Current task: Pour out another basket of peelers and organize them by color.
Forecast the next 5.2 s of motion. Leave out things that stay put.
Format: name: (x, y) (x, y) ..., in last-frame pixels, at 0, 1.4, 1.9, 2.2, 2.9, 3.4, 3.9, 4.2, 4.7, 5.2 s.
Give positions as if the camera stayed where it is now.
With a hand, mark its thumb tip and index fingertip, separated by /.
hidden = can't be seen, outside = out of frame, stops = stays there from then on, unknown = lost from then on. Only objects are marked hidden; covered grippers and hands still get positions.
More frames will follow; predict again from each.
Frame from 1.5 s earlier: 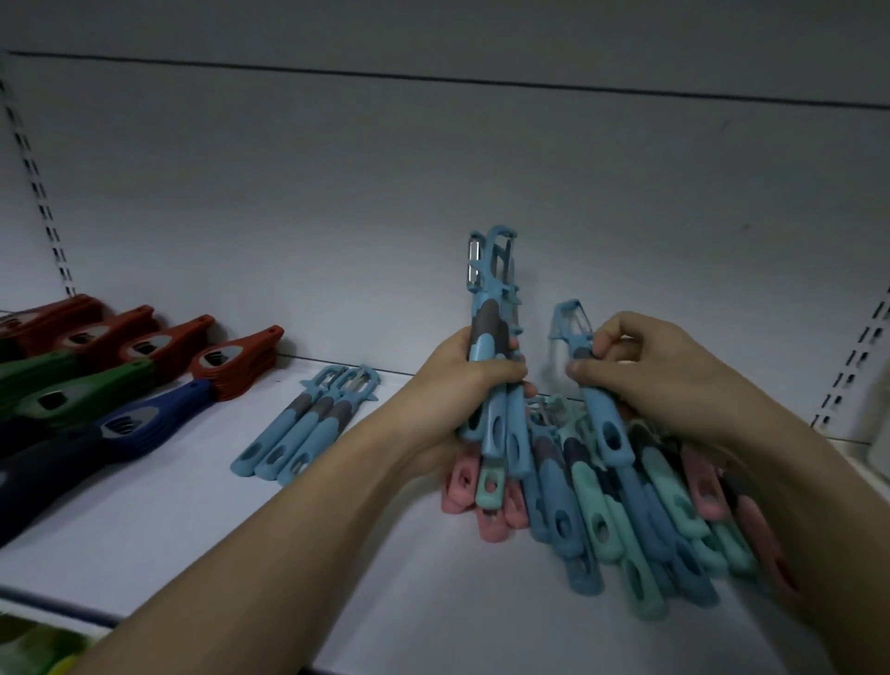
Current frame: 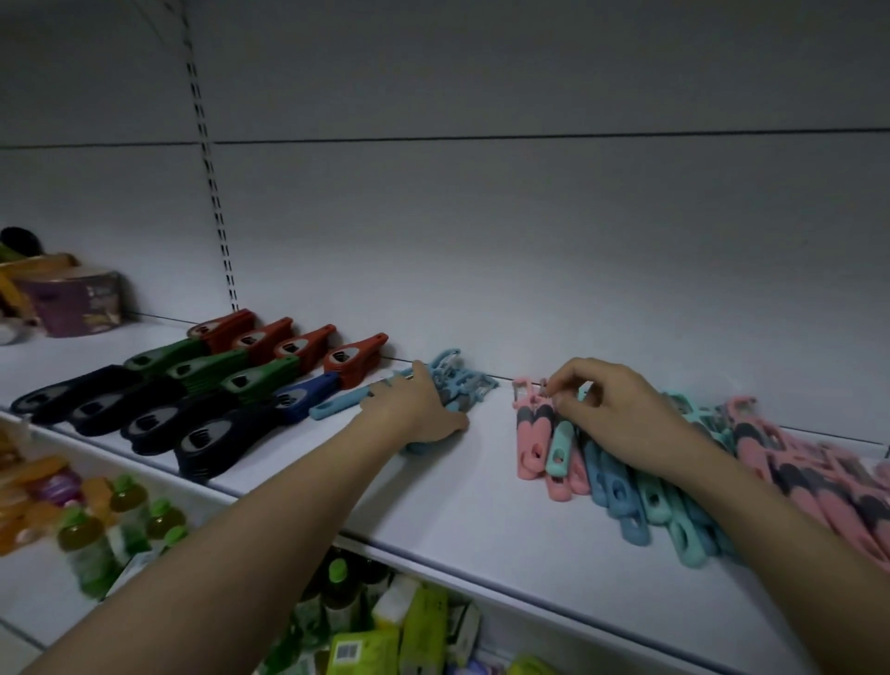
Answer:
bunch of blue peelers: (438, 385) (423, 405) (423, 405) (423, 405) (423, 405) (423, 405) (441, 394) (440, 390) (410, 417) (410, 417)
small bunch of blue peelers: (606, 470) (610, 457) (588, 444) (599, 439) (584, 367) (520, 322) hidden hidden hidden hidden
blue peeler: hidden (616, 494) (616, 494) (616, 494) (616, 494) (616, 494) (616, 494) (616, 494) (616, 494) (606, 478)
left hand: (470, 415)/(417, 368) (551, 429)/(582, 387) (570, 418)/(599, 395) (561, 419)/(583, 387) (593, 362)/(617, 378) (530, 357)/(536, 323) (491, 423)/(461, 383) (488, 418)/(456, 392) (617, 456)/(601, 404) (576, 452)/(590, 443)
right hand: (557, 395)/(546, 398) (591, 431)/(614, 425) (559, 434)/(581, 400) (577, 431)/(594, 407) (575, 348)/(588, 327) (595, 347)/(606, 343) (518, 442)/(505, 443) (542, 431)/(525, 433) (627, 419)/(628, 441) (590, 457)/(601, 465)

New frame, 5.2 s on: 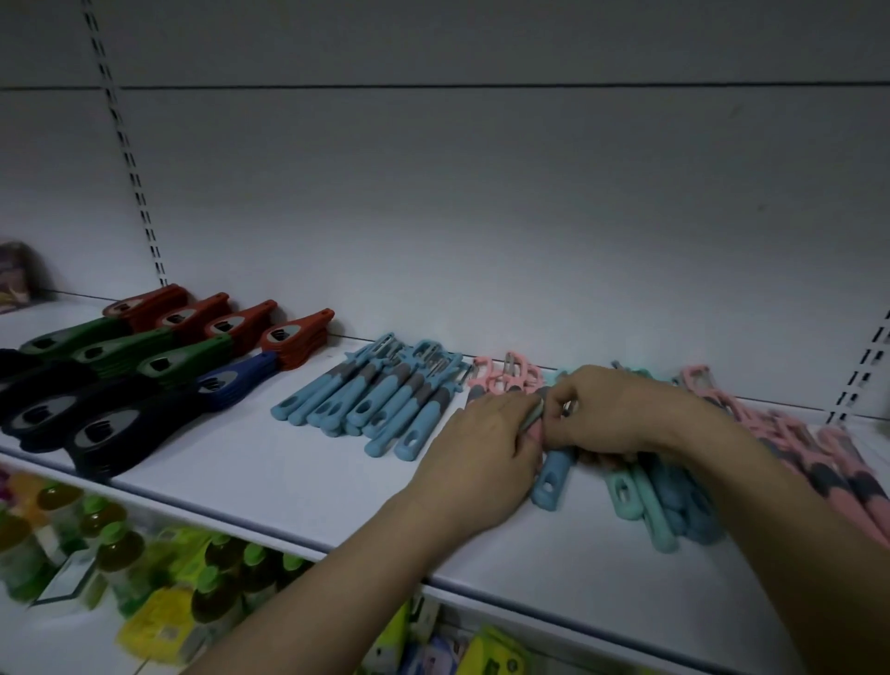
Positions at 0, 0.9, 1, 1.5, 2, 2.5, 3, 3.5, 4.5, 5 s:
blue peeler: (556, 457) (523, 328) (467, 333) hidden hidden hidden hidden hidden hidden hidden
pair of blue peelers: hidden hidden hidden (657, 452) (657, 452) (680, 466) (696, 400) (548, 392) (528, 361) (559, 377)
small bunch of blue peelers: hidden hidden hidden hidden hidden hidden (673, 477) (673, 477) (704, 411) (597, 346)
left hand: (528, 430)/(544, 420) (510, 370)/(499, 383) (460, 355)/(450, 362) (485, 346)/(469, 315) (584, 382)/(580, 369) (589, 420)/(589, 427) (578, 406)/(600, 406) (561, 365)/(581, 372) (539, 364)/(553, 369) (566, 328)/(605, 362)
right hand: (542, 435)/(554, 443) (516, 342)/(525, 342) (519, 355)/(519, 349) (628, 308)/(613, 295) (627, 377)/(630, 391) (622, 451)/(674, 432) (663, 399)/(697, 423) (588, 336)/(587, 369) (671, 375)/(689, 402) (579, 320)/(585, 353)

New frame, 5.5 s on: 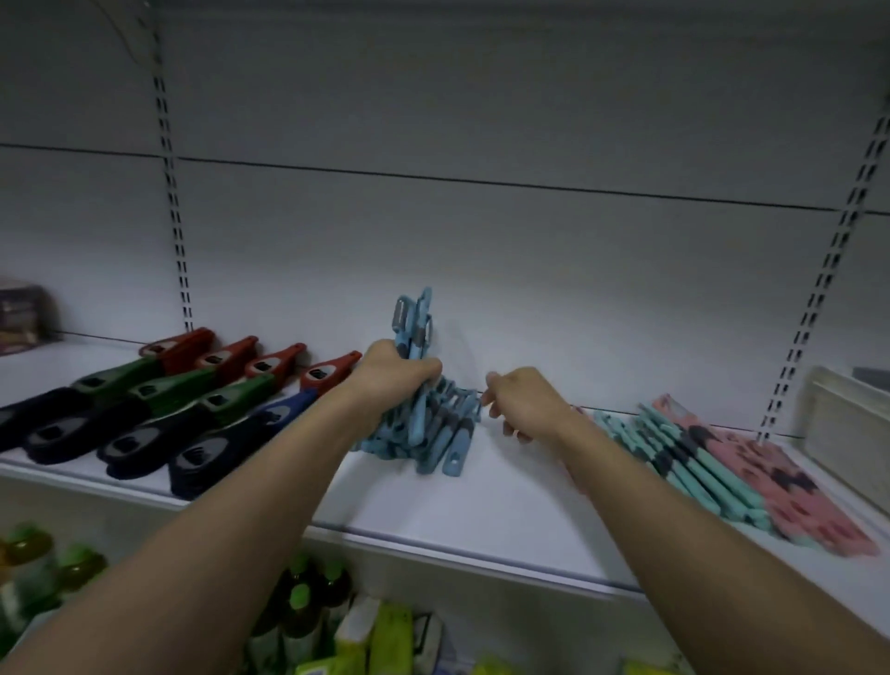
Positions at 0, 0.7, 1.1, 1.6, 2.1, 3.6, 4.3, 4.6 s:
bunch of blue peelers: (431, 425) (433, 413) (449, 421) (460, 430) (460, 430) (429, 418) (424, 414) (426, 410)
left hand: (433, 368)/(428, 374) (409, 382)/(403, 387) (451, 411)/(422, 377) (456, 354)/(447, 323) (577, 436)/(575, 414) (444, 445)/(413, 384) (456, 467)/(430, 389) (456, 453)/(421, 374)
right hand: (493, 374)/(487, 407) (449, 421)/(451, 420) (468, 421)/(460, 419) (496, 409)/(483, 409) (593, 451)/(598, 449) (460, 412)/(479, 404) (451, 428)/(452, 411) (475, 398)/(464, 393)

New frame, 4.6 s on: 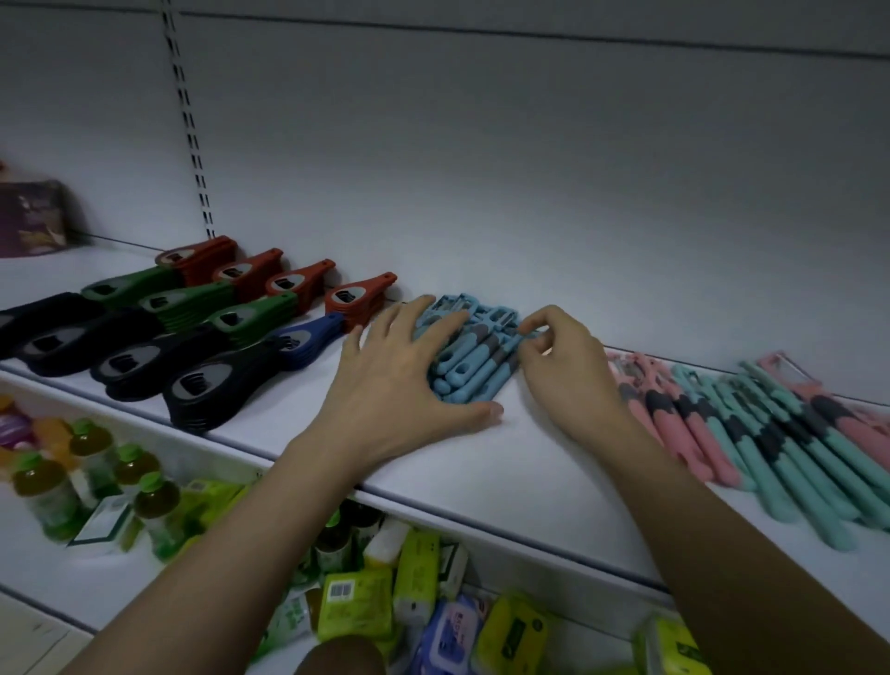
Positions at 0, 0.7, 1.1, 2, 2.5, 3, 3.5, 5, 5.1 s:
bunch of blue peelers: (469, 348) (446, 354) stops
pink peeler: (827, 408) hidden hidden (861, 390) (728, 314) (790, 382) (773, 385) hidden hidden
bunch of pink peelers: outside outside outside outside outside outside outside (786, 395) (763, 392)
left hand: (504, 407)/(466, 304) (801, 509)/(747, 394) (785, 492)/(709, 421) (777, 463)/(728, 403) (774, 322)/(769, 318) (849, 409)/(839, 384) (833, 399)/(835, 397) (800, 368)/(813, 397) (770, 375)/(778, 391)
right hand: (531, 339)/(518, 331) (763, 405)/(731, 404) (788, 410)/(760, 394) (878, 386)/outside (873, 361)/(845, 379) outside outside/(889, 411) (874, 337)/(827, 368) outside

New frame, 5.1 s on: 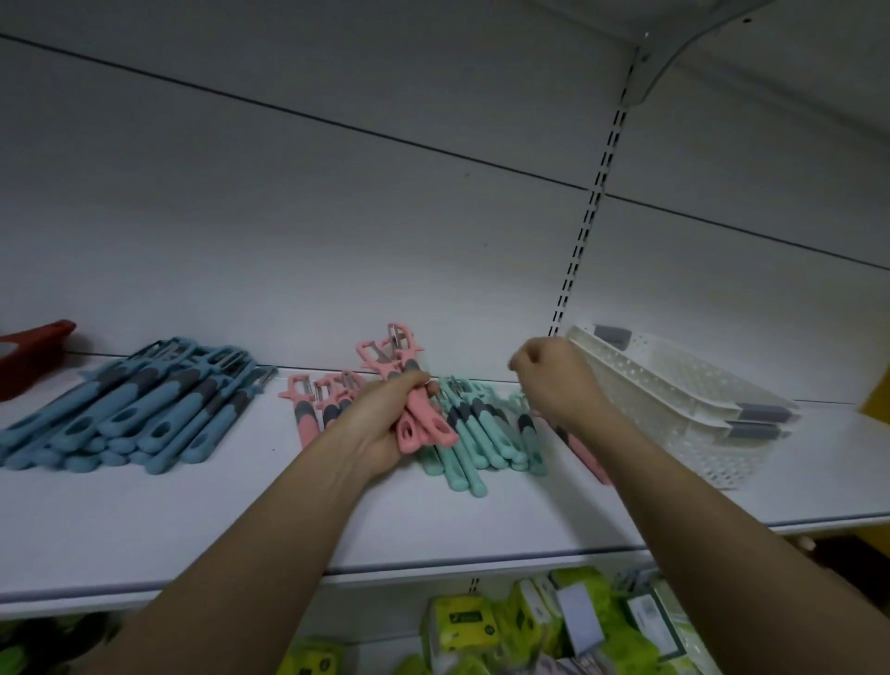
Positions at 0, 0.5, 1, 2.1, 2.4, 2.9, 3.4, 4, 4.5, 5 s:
bunch of pink peelers: (410, 390) (422, 397) (427, 397) (388, 372) (342, 362) (350, 371) (403, 393) (404, 397) (409, 434) (413, 435)
small bunch of pink peelers: (581, 448) (558, 420) (564, 425) hidden hidden hidden hidden hidden hidden hidden
bunch of mint green peelers: (480, 431) (480, 431) (480, 431) (480, 431) (480, 429) (545, 424) (555, 425) stops
left hand: (432, 375)/(435, 386) (457, 390)/(453, 393) (462, 395)/(454, 394) (401, 323)/(403, 335) (353, 316)/(355, 336) (371, 327)/(363, 347) (432, 368)/(422, 368) (403, 351)/(377, 391) (380, 413)/(352, 373) (376, 420)/(369, 392)
right hand: (521, 354)/(512, 371) (555, 431)/(568, 422) (562, 442)/(572, 452) (448, 315)/(432, 312) (418, 407)/(406, 407) (488, 426)/(482, 431) (430, 365)/(399, 379) (394, 393)/(378, 380) (440, 405)/(431, 401) (365, 430)/(400, 390)

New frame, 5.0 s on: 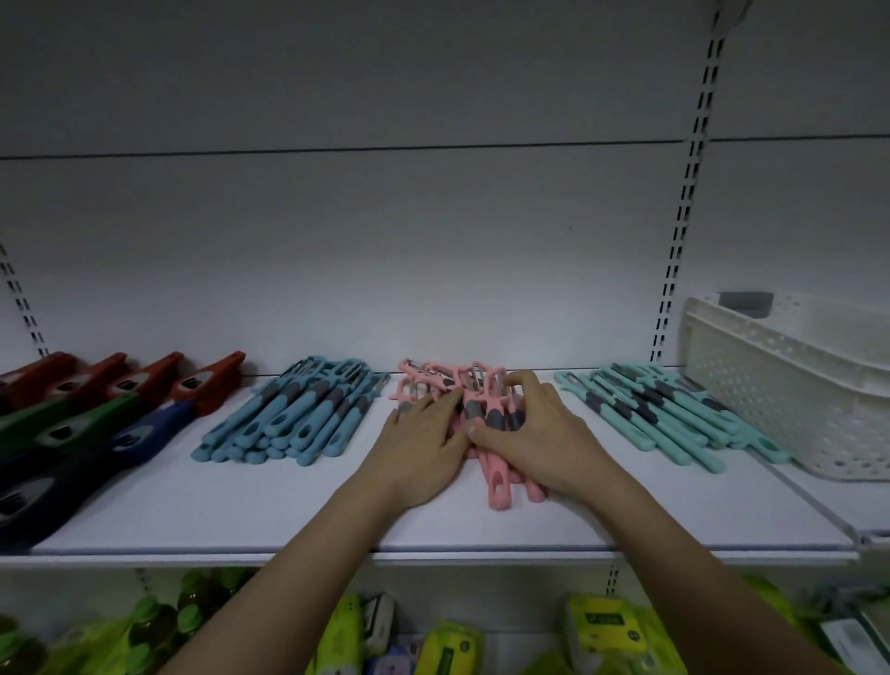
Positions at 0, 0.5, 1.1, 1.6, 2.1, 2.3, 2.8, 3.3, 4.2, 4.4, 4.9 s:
bunch of pink peelers: (484, 422) (474, 420) (459, 385) (461, 389) (478, 382) (478, 371) (471, 422) (480, 417) (472, 415) stops
left hand: (473, 414)/(467, 388) (448, 411)/(463, 377) (449, 416)/(455, 403) (449, 412)/(453, 406) (484, 411)/(470, 385) (481, 412)/(457, 367) (479, 408)/(463, 372) (510, 457)/(493, 403) (495, 437)/(491, 392) (483, 442)/(486, 386) (487, 460)/(484, 389)
right hand: (460, 423)/(493, 385) (469, 431)/(484, 382) (446, 409)/(461, 330) (464, 397)/(493, 346) (484, 400)/(490, 391) (483, 383)/(489, 384) (488, 378)/(496, 361) (529, 402)/(533, 405) (520, 412)/(504, 394) (522, 415)/(504, 403) (536, 418)/(512, 392)

